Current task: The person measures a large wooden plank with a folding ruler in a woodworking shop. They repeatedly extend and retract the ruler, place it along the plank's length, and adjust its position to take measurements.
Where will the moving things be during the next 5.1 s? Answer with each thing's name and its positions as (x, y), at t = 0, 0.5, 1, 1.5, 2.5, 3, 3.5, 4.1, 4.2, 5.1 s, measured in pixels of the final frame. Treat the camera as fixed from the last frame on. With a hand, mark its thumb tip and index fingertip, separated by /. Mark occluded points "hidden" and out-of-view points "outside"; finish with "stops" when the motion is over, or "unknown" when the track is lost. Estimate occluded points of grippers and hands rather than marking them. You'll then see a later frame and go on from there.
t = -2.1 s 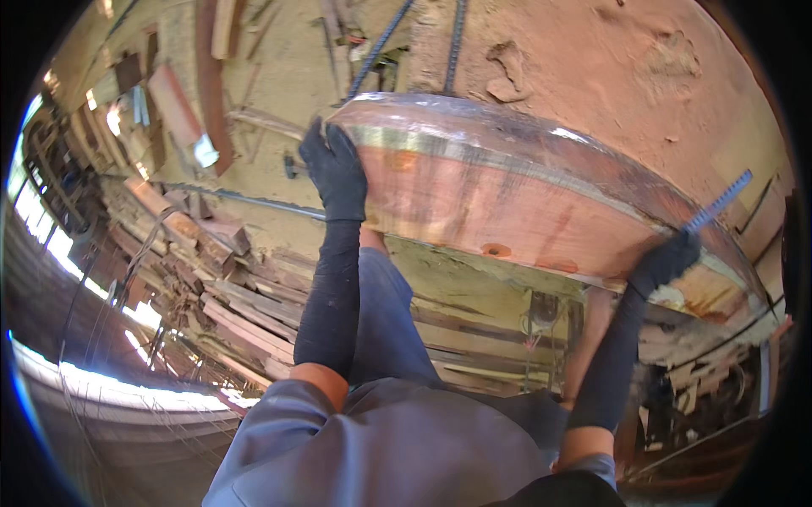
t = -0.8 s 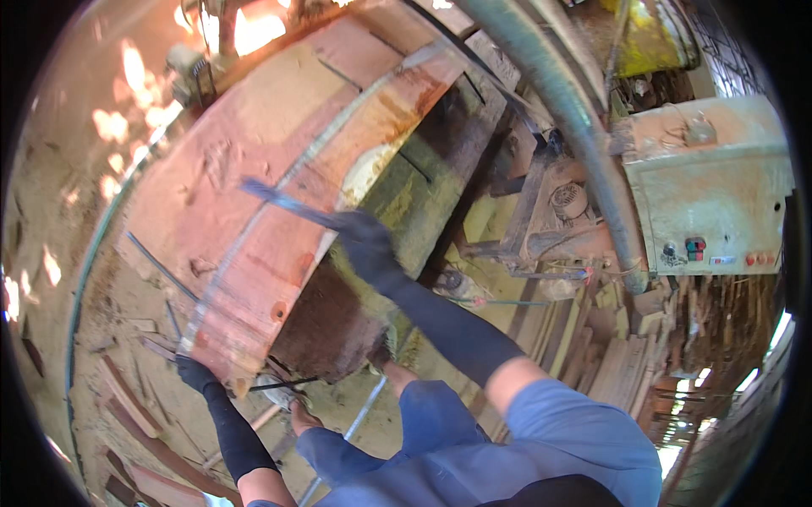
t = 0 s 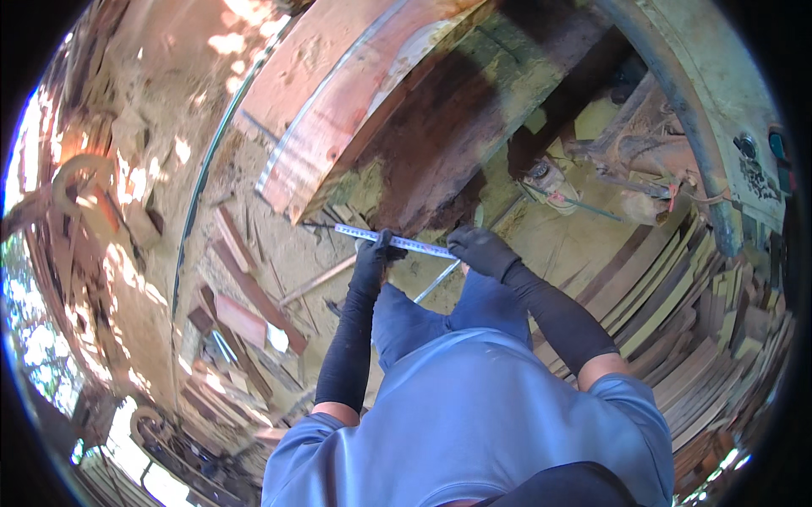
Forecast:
short blue-white measuring ruler: (396, 242) (391, 307) (410, 387) (446, 387) (476, 386) (472, 389) (478, 385) (478, 385) (478, 385) (488, 392)
left hand: (386, 232)/(395, 237) (386, 300)/(392, 303) (401, 385)/(408, 384) (437, 388)/(445, 384) (468, 386)/(474, 380) (464, 390)/(471, 384) (469, 384)/(476, 379) (469, 387)/(475, 381) (469, 385)/(475, 380) (481, 391)/(486, 385)
right hand: (454, 247)/(455, 243) (549, 248)/(551, 244) (519, 340)/(521, 330) (613, 312)/(615, 306) (725, 189)/(723, 181) (724, 164)/(723, 165) (731, 150)/(728, 152) (716, 163)/(712, 155) (716, 166)/(712, 158) (609, 248)/(617, 251)

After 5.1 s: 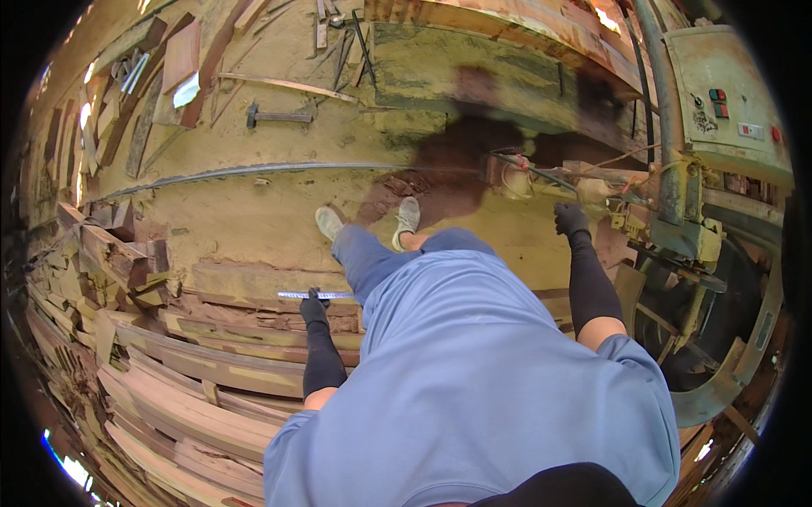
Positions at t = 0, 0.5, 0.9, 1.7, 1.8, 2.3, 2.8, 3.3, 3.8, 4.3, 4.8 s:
short blue-white measuring ruler: (316, 295) (255, 282) (229, 218) (193, 81) (209, 42) outside outside stops
left hand: (310, 286)/(318, 287) (249, 273)/(257, 273) (225, 213)/(232, 214) (201, 89)/(202, 96) (214, 51)/(212, 58) outside outside stops
right hand: (555, 203)/(558, 215) (481, 231)/(482, 241) (445, 230)/(449, 238) (398, 7)/(402, 17) (396, 49)/(400, 60) (259, 104)/(255, 112) (236, 114)/(239, 133) (243, 105)/(241, 125) stops

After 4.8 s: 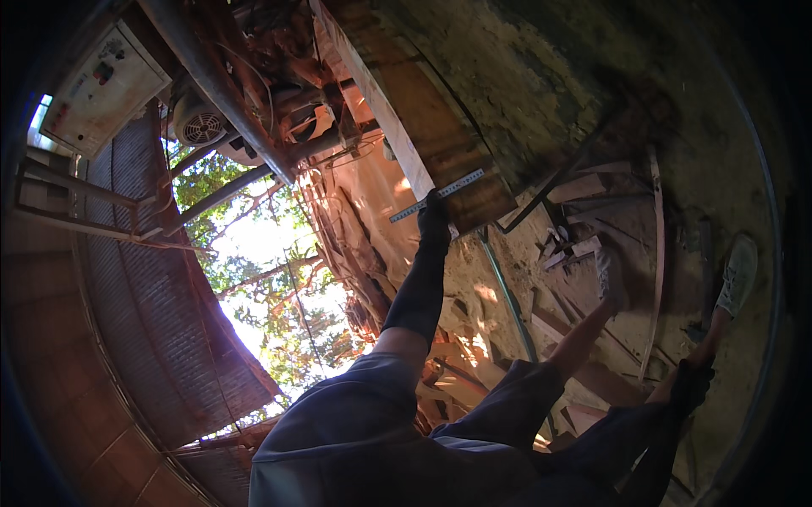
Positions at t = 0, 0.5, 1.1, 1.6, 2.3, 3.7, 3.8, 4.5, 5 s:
short blue-white measuring ruler: (438, 196) (437, 196) (435, 196) (421, 166) (423, 171) (419, 165) (417, 168) (419, 164) (409, 133)
left hand: (433, 193)/(440, 200) (433, 195)/(440, 202) (427, 195)/(435, 195) (422, 169)/(424, 166) (427, 173)/(427, 172) (421, 169)/(423, 167) (418, 169)/(422, 167) (420, 167)/(415, 162) (412, 141)/(408, 137)

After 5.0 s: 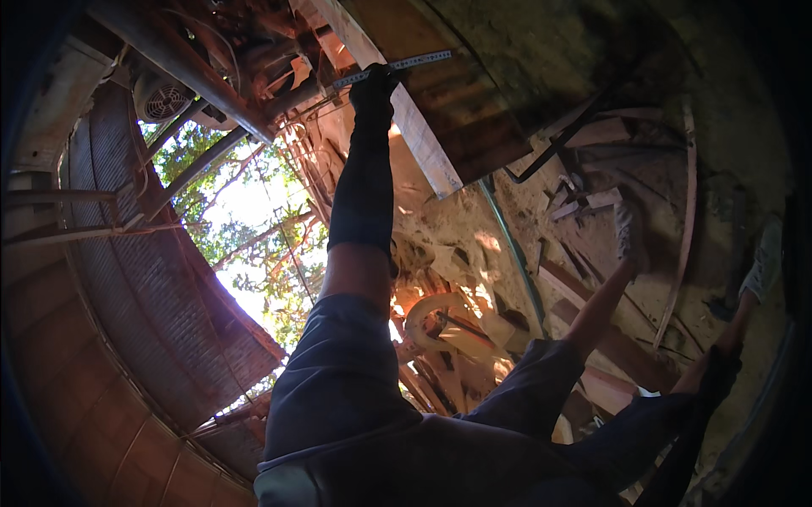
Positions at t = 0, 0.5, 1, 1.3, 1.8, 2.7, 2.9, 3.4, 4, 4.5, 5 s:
short blue-white measuring ruler: (391, 68) (395, 70) (395, 66) (394, 65) (393, 65) (401, 67) (400, 68) (404, 67) (425, 125) (420, 128) (447, 97)
left hand: (395, 78)/(390, 73) (391, 78)/(386, 66) (392, 77)/(395, 73) (390, 78)/(391, 71) (386, 77)/(387, 72) (395, 79)/(395, 73) (391, 77)/(392, 72) (390, 71)/(397, 73) (421, 142)/(425, 139) (425, 133)/(423, 133) (419, 132)/(417, 131)
right hand: (718, 348)/(738, 345) (718, 345)/(741, 346) (717, 345)/(744, 343) (713, 351)/(739, 349) (712, 355)/(736, 351) (713, 346)/(740, 344) (716, 347)/(737, 348) (723, 335)/(749, 327) (562, 114)/(582, 97) (422, 59)/(469, 54) (432, 45)/(484, 38)

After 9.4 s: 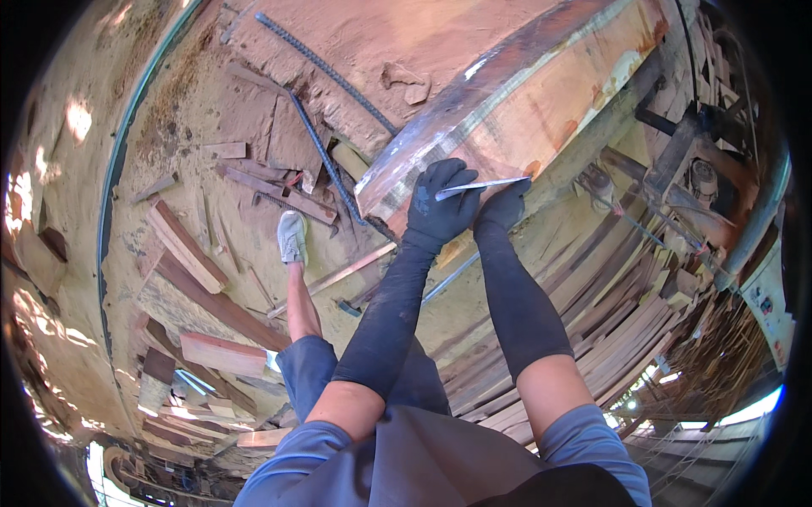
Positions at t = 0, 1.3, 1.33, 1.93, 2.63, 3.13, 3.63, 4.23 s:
short blue-white measuring ruler: (482, 185) (489, 125) (487, 126) (488, 125) (483, 127) stops
left hand: (476, 192)/(473, 176) (487, 107)/(479, 100) (486, 104)/(477, 98) (471, 80)/(460, 96) (468, 88)/(454, 94) (464, 90)/(449, 101) stops
right hand: (529, 179)/(503, 189) (513, 171)/(490, 186) stops

